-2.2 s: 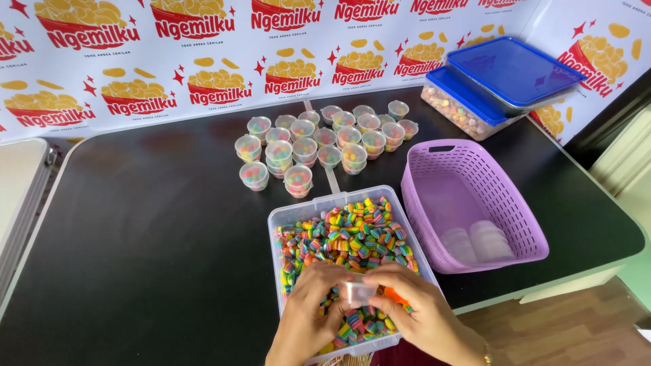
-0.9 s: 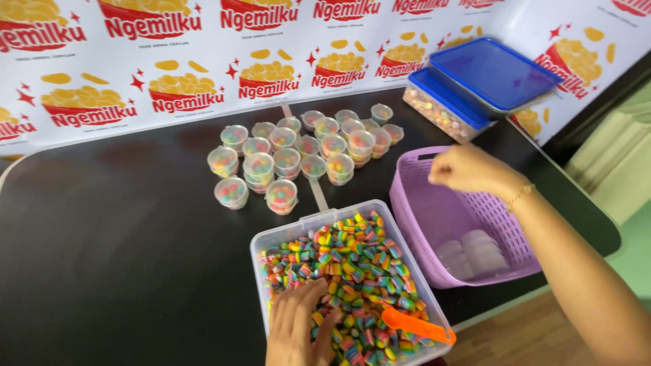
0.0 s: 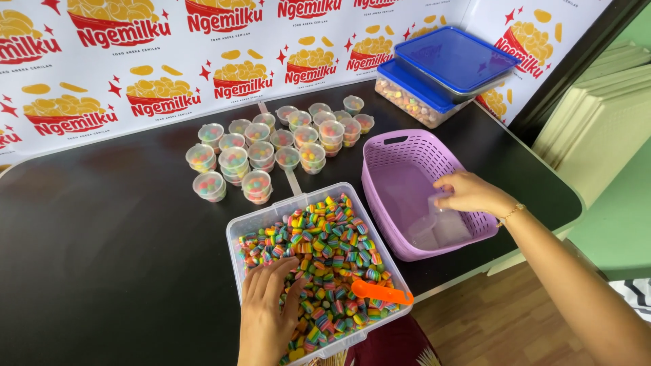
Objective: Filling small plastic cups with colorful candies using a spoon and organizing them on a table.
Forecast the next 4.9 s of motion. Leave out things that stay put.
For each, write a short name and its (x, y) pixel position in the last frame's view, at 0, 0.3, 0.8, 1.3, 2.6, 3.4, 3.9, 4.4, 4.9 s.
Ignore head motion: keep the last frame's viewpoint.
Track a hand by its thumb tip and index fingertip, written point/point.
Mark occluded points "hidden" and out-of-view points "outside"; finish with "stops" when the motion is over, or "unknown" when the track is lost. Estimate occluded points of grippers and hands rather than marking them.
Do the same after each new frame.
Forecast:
clear plastic cup with hinged lid: (441, 203) (415, 188) (315, 292) (269, 281) (275, 281) (277, 281) (278, 281) (286, 280) (276, 281)
orange plastic spoon: (381, 293) (381, 293) (379, 278) (376, 263) (361, 250) (350, 276) (339, 283) (323, 263) (330, 278)
left hand: (302, 283)/(297, 262) (306, 279)/(298, 259) (343, 320)/(307, 268) (294, 292)/(256, 266) (304, 293)/(261, 265) (307, 291)/(266, 267) (306, 292)/(264, 267) (316, 295)/(272, 265) (306, 292)/(265, 267)
right hand: (435, 202)/(434, 186) (436, 174)/(424, 159) (336, 273)/(324, 298) (390, 267)/(390, 271) (365, 243)/(378, 263) (349, 269)/(366, 287) (339, 275)/(344, 291) (337, 261)/(326, 252) (359, 288)/(338, 277)

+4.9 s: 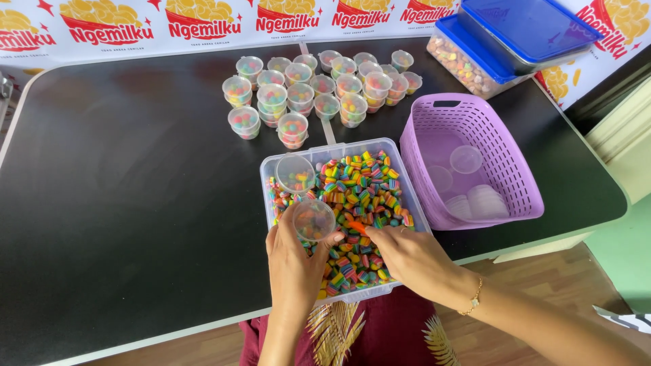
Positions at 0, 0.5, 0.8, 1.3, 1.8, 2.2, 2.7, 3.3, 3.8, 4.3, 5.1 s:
clear plastic cup with hinged lid: (313, 221) (313, 221) (312, 219) (311, 219) (318, 223) (304, 218) (304, 217) (299, 216) (294, 216) (282, 218) (291, 219)
orange plastic spoon: (363, 229) (369, 223) (365, 227) (364, 219) (359, 211) (377, 242) (371, 248) (373, 216) (360, 204) (349, 204) (320, 197)
left hand: (343, 236)/(303, 206) (342, 236)/(300, 206) (340, 233)/(299, 205) (338, 231)/(299, 205) (346, 240)/(305, 206) (333, 232)/(290, 202) (332, 231)/(289, 200) (326, 230)/(283, 200) (321, 227)/(277, 200) (309, 223)/(258, 204) (316, 227)/(280, 201)
right hand: (389, 244)/(370, 230) (375, 221)/(365, 217) (367, 229)/(358, 225) (379, 223)/(369, 213) (391, 222)/(369, 204) (385, 239)/(373, 236) (382, 243)/(364, 241) (384, 212)/(373, 206) (364, 200)/(355, 196) (356, 206)/(351, 195) (347, 204)/(327, 192)

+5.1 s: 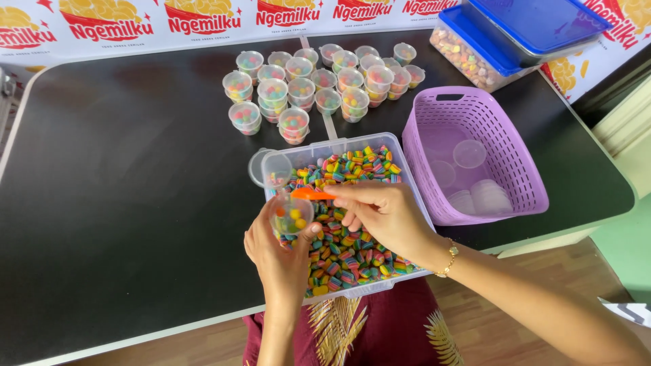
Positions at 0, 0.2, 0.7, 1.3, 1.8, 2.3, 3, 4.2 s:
clear plastic cup with hinged lid: (292, 216) (269, 220) (265, 228) (307, 228) (306, 230) (305, 230) (305, 231) (314, 232)
orange plastic spoon: (320, 194) (335, 185) (328, 206) (393, 207) (400, 203) (395, 217) (400, 239) (393, 250)
left hand: (317, 224)/(280, 198) (296, 226)/(255, 208) (291, 234)/(246, 217) (330, 239)/(290, 212) (330, 240)/(289, 214) (330, 241)/(287, 214) (329, 240)/(287, 214) (341, 247)/(302, 216)
right hand: (348, 201)/(327, 189) (355, 195)/(333, 177) (349, 209)/(330, 200) (436, 215)/(398, 206) (412, 187)/(396, 199) (395, 207)/(390, 218) (399, 228)/(396, 240) (396, 240)/(387, 248)

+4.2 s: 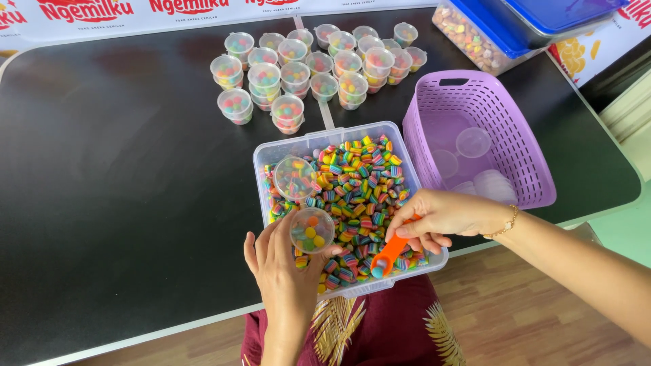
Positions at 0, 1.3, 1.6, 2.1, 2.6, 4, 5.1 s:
clear plastic cup with hinged lid: (311, 231) (324, 238) (321, 236) (322, 234) (321, 234) (322, 238) (343, 268)
orange plastic spoon: (395, 247) (342, 224) (415, 212) (418, 220) (412, 224) (335, 224) (408, 241)
left hand: (340, 246)/(298, 214) (346, 259)/(313, 216) (347, 258)/(310, 218) (346, 257)/(308, 217) (344, 258)/(312, 217) (346, 259)/(312, 217) (369, 299)/(331, 242)
right hand: (399, 236)/(388, 245) (372, 222)/(342, 224) (440, 202)/(414, 213) (421, 202)/(416, 219) (400, 208)/(404, 222) (358, 224)/(332, 222) (362, 285)/(386, 227)

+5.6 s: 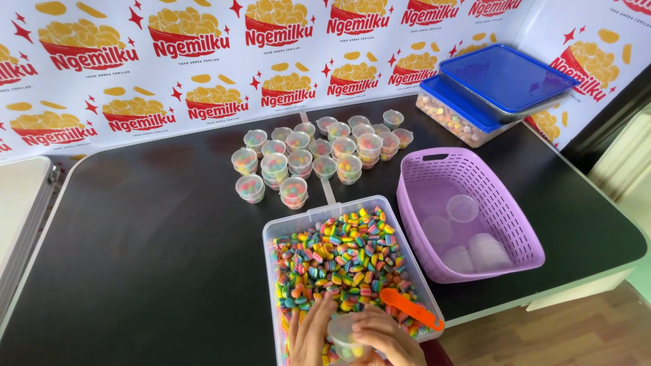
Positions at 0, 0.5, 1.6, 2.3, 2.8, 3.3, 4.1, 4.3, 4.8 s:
clear plastic cup with hinged lid: (349, 338) (361, 353) (366, 355) (331, 149) (323, 139) stops
clear plastic cup with hinged lid: (462, 208) (462, 208) (462, 208) (462, 208) (462, 208) (462, 208) (391, 241) (350, 296) (310, 287)
orange plastic spoon: (412, 309) (412, 309) (412, 309) (412, 309) (412, 309) (412, 309) (412, 309) (409, 303) (400, 289)
left hand: (365, 341)/(336, 300) (351, 351)/(352, 347) (355, 351)/(360, 334) (360, 321)/(361, 322) unknown
right hand: (356, 348)/(353, 332) (361, 355)/(356, 341) (373, 365)/(366, 331) (338, 162)/(342, 159) (325, 150)/(325, 142) (390, 141)/(389, 138) (404, 235)/(391, 225) (360, 290)/(344, 284) (407, 294)/(411, 296)

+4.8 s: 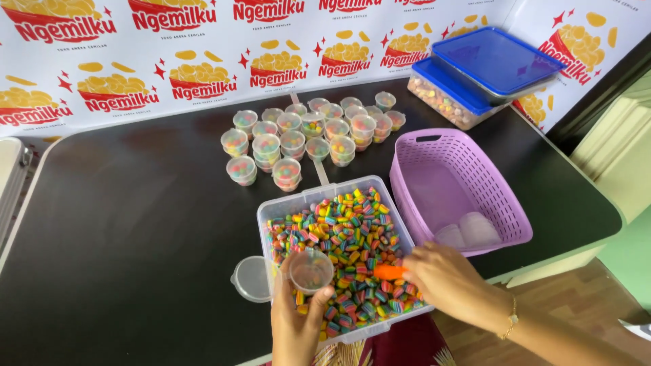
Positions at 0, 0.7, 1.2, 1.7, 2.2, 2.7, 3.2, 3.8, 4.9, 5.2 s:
clear plastic cup with hinged lid: (311, 271) (315, 274) (315, 276) (315, 276) (316, 277) (318, 278) (318, 278) (321, 277) (335, 283) (335, 283)
orange plastic spoon: (397, 272) (381, 242) (383, 237) (384, 232) (385, 225) (389, 238) (392, 250) (389, 256) (399, 270) (395, 261)
left hand: (330, 284)/(298, 252) (333, 289)/(302, 254) (334, 291)/(303, 254) (333, 292)/(302, 256) (335, 291)/(303, 256) (337, 293)/(301, 255) (337, 294)/(305, 255) (341, 294)/(308, 255) (353, 303)/(329, 266) (353, 303)/(329, 265)
right hand: (406, 276)/(410, 278) (388, 243)/(382, 243) (401, 244)/(391, 241) (402, 230)/(392, 235) (405, 242)/(389, 243) (397, 234)/(401, 251) (384, 253)/(385, 253) (383, 251)/(385, 257) (404, 265)/(394, 268) (398, 256)/(390, 258)

